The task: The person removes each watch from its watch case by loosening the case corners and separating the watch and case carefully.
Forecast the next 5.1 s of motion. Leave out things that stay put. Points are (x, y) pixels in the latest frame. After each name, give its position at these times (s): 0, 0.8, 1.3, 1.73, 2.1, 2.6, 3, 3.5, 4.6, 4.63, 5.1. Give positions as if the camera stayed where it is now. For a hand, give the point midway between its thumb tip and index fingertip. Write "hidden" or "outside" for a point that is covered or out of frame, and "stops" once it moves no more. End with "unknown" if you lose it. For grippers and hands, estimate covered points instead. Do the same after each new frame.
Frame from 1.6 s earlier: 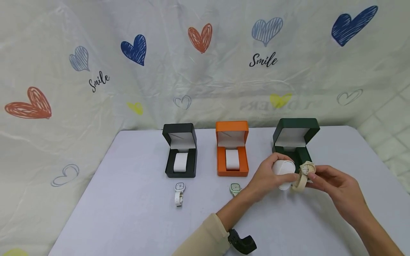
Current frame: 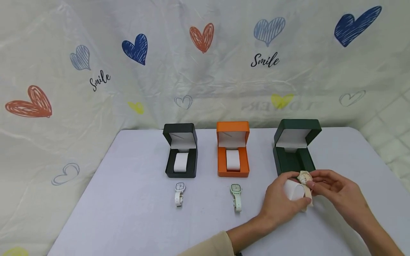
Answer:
beige watch: (307, 187) (307, 199) (307, 202) stops
white watch cushion: (294, 191) (294, 199) (296, 202) (296, 202) (292, 197) (291, 192) (292, 188) (298, 180) (303, 170) (303, 170) (303, 164)
left hand: (312, 186) (310, 196) (311, 202) (310, 204) (307, 198) (303, 181) (296, 173) (304, 169) (303, 165) stops
right hand: (315, 179) (310, 189) (312, 192) (310, 192) (310, 191) (312, 190) (314, 188) (319, 179) (319, 177) (319, 177) (318, 172)

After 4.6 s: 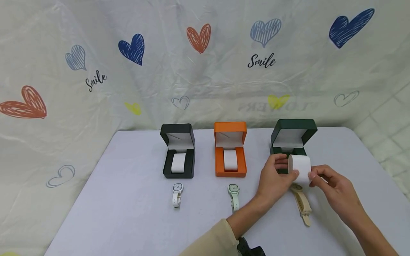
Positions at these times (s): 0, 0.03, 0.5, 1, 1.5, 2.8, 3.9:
white watch cushion: (299, 169) (299, 169) (300, 164) (298, 160) (297, 158) (294, 159) (293, 160)
right hand: (315, 176) (315, 176) (314, 171) (312, 167) (311, 166) (308, 162) (305, 163)

